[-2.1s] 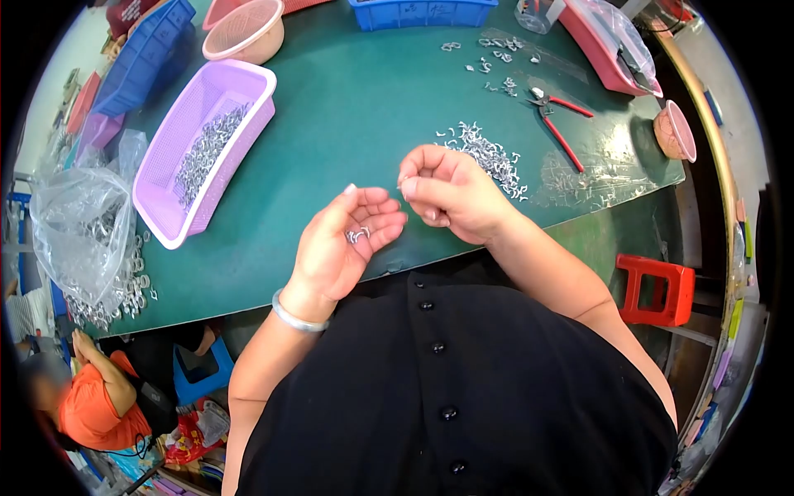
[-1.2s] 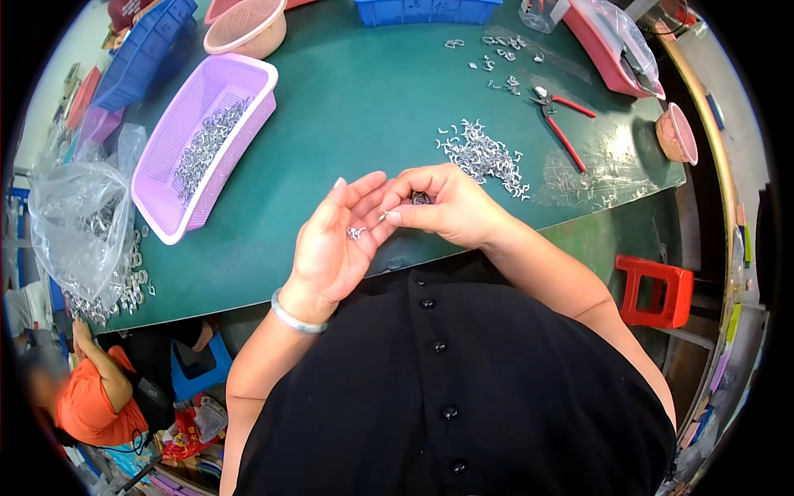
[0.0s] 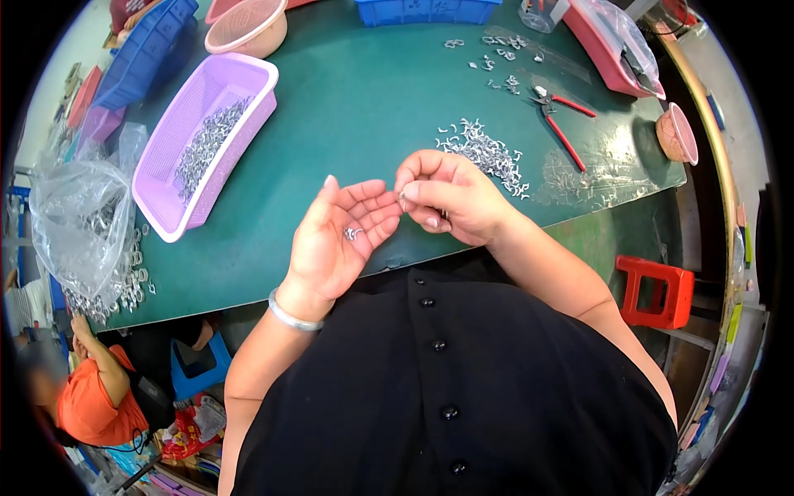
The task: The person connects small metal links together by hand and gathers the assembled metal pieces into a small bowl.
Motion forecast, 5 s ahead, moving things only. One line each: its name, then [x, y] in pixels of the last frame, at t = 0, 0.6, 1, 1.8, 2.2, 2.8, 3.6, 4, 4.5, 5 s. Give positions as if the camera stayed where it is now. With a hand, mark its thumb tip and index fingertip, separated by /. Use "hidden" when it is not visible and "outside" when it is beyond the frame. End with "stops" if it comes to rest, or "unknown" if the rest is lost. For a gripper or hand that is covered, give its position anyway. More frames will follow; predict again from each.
small bunch of metal links: [413, 207] [403, 218] [417, 198] [422, 197] [421, 199] [450, 171] [412, 210] [423, 199] [428, 199] [412, 212]
left hand: [333, 175]/[380, 186] [320, 174]/[385, 169] [353, 194]/[377, 218] [365, 202]/[377, 212] [369, 204]/[378, 209] [334, 181]/[383, 189] [327, 177]/[396, 177] [354, 197]/[383, 224] [372, 210]/[382, 225] [336, 186]/[382, 193]
right hand: [409, 196]/[404, 190] [379, 233]/[369, 228] [387, 211]/[385, 212] [389, 209]/[384, 204] [390, 211]/[383, 203] [418, 179]/[417, 176] [383, 225]/[376, 225] [393, 213]/[387, 209] [398, 213]/[389, 203] [404, 195]/[405, 195]

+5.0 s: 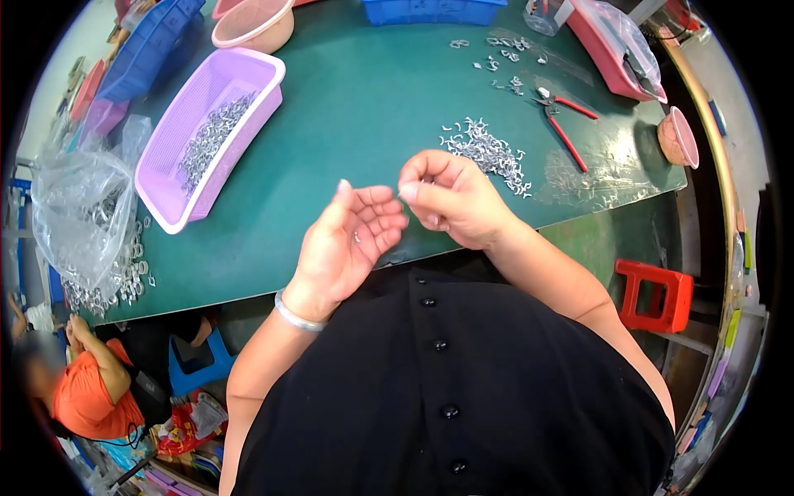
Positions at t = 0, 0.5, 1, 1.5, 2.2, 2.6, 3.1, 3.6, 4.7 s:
round pink mesh bowl: [253, 25] [253, 25] [253, 25] [253, 25] [253, 25] [253, 25] [265, 22] [338, 38] [336, 161]
small bunch of metal links: [416, 206] [401, 218] [454, 172] hidden hidden hidden hidden hidden hidden
left hand: [342, 179]/[387, 188] [314, 172]/[382, 165] [316, 176]/[379, 173] [319, 181]/[376, 182] [306, 237]/[300, 211] [210, 215]/[182, 188] [197, 201]/[190, 186] [219, 184]/[190, 155] [360, 183]/[359, 150]
right hand: [410, 190]/[410, 189] [375, 233]/[365, 225] [426, 183]/[422, 180] [519, 87]/[517, 84] [285, 54]/[284, 61] [177, 114]/[180, 102] [284, 16]/[303, 6] [379, 24]/[375, 18] [393, 139]/[372, 123]

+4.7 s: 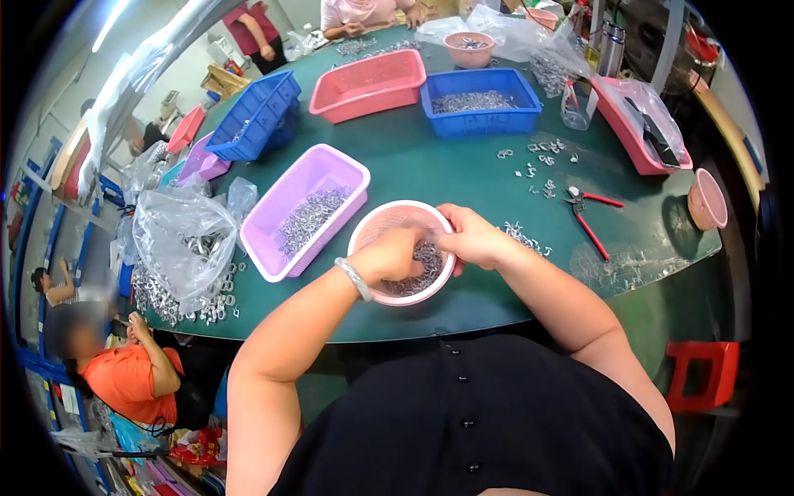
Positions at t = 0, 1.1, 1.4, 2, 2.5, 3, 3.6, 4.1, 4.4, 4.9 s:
left hand: [418, 271]/[421, 246] [367, 226]/[403, 224] [371, 227]/[402, 226] [378, 225]/[400, 223] [375, 224]/[387, 222] [376, 228]/[393, 225] [371, 225]/[389, 218] [372, 228]/[395, 215] [370, 229]/[396, 215] [375, 229]/[407, 221]
right hand: [441, 242]/[429, 228] [439, 229]/[429, 219] [430, 233]/[419, 227] [425, 237]/[401, 230] [405, 252]/[392, 236] [401, 257]/[390, 246] [414, 235]/[399, 225] [426, 252]/[422, 243] [426, 247]/[422, 241] [429, 231]/[429, 231]

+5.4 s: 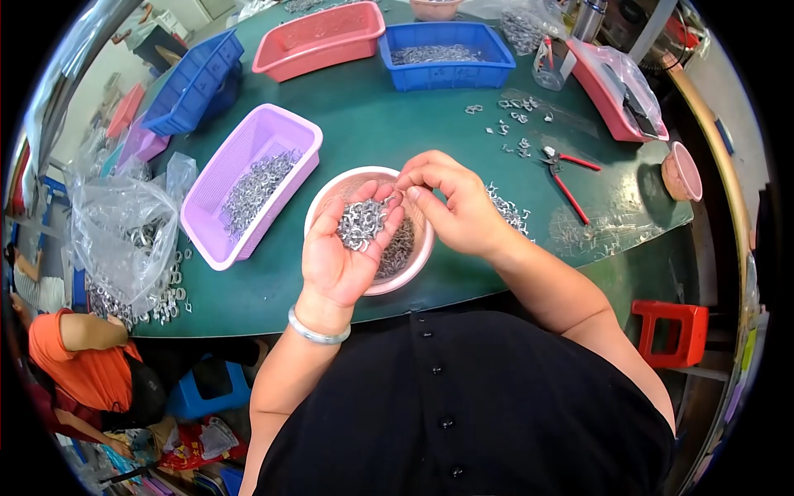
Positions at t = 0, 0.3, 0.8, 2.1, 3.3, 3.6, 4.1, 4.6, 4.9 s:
right hand: [415, 192]/[405, 188] [411, 197]/[399, 195] [419, 183]/[405, 176] [394, 214]/[391, 207] [407, 201]/[395, 196] [404, 210]/[392, 201] [403, 194]/[398, 193] [399, 187]/[395, 188] [403, 183]/[400, 186]

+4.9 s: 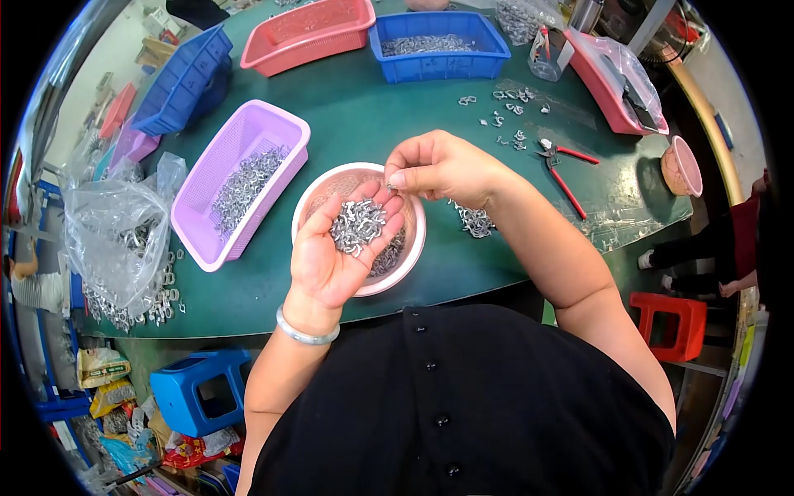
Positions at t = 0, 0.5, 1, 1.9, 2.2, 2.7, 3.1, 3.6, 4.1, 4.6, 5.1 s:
left hand: [335, 195]/[375, 184] [334, 195]/[376, 183] [340, 196]/[380, 188] [362, 198]/[382, 190] [361, 196]/[382, 190] [342, 195]/[378, 186] stops
right hand: [390, 181]/[388, 184] [395, 172]/[394, 177] [382, 196]/[373, 190] [378, 193]/[378, 190] [378, 192]/[375, 192] [401, 211]/[391, 202] [397, 208]/[395, 205] [403, 179]/[402, 177] [385, 208]/[384, 200] [386, 183]/[384, 187] [389, 182]/[387, 184]

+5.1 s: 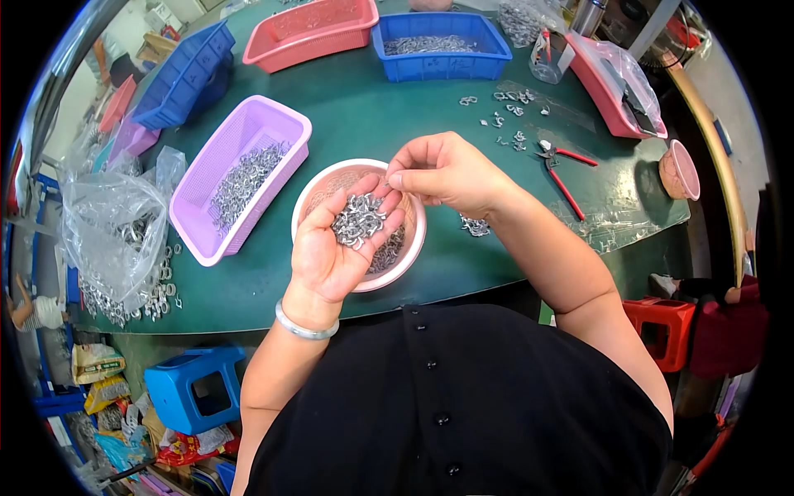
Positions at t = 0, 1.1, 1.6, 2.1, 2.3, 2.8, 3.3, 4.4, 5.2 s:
left hand: [340, 190]/[375, 179] [342, 190]/[379, 180] [342, 189]/[380, 180] [343, 191]/[380, 179] [345, 193]/[379, 180] [348, 200]/[368, 179] [348, 199]/[372, 184] [315, 192]/[360, 172] [330, 188]/[378, 178]
right hand: [391, 177]/[388, 179] [392, 200]/[391, 198] [391, 195]/[392, 194] [405, 164]/[395, 167] [387, 194]/[384, 191] [385, 184]/[382, 187] [384, 175]/[383, 184] [270, 140]/[258, 134] [379, 183]/[374, 185]

